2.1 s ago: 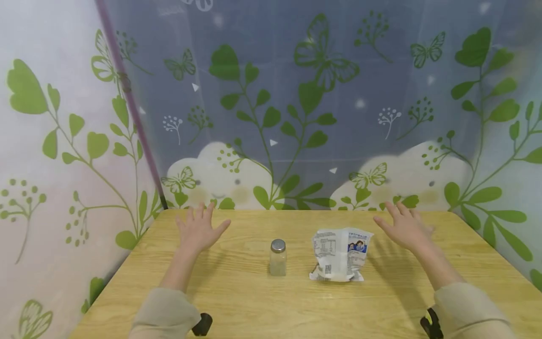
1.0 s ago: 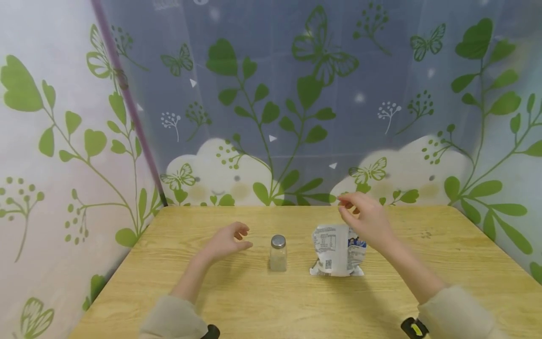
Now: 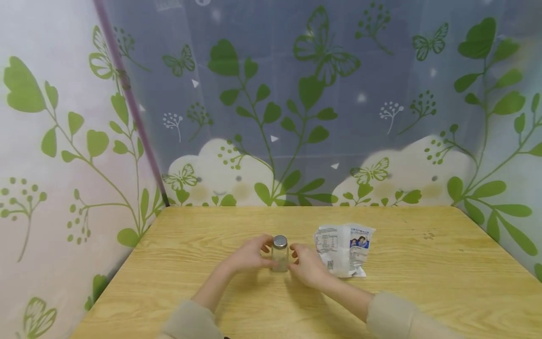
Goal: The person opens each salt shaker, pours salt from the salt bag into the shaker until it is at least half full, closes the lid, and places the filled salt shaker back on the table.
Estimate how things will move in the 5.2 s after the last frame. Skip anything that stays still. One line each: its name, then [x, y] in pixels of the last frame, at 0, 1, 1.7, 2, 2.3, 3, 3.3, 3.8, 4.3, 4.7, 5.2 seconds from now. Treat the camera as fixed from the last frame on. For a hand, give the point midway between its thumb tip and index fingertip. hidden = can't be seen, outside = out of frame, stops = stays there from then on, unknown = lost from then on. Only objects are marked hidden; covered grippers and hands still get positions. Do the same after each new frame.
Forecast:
clear glass salt shaker: [279, 257] [282, 264] [281, 265] stops
left hand: [277, 249] [280, 257] [280, 259] [280, 259] [282, 261] [286, 261] [286, 263] [286, 264] [283, 265] [281, 267] [279, 268]
right hand: [288, 252] [288, 247] [278, 246] stops

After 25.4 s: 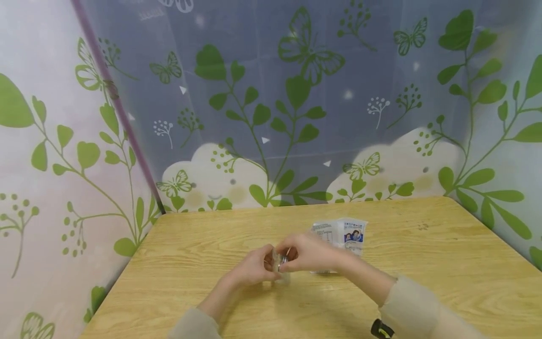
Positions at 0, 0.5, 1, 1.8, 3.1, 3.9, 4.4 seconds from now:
round metal shaker lid: [285, 260] [283, 285] [284, 305] [286, 311] stops
left hand: [279, 264] [279, 263] [279, 263] [282, 263] [285, 246] [317, 215] [326, 220]
right hand: [278, 257] [278, 283] [280, 300] [284, 309] [298, 292] [357, 260] [350, 258]

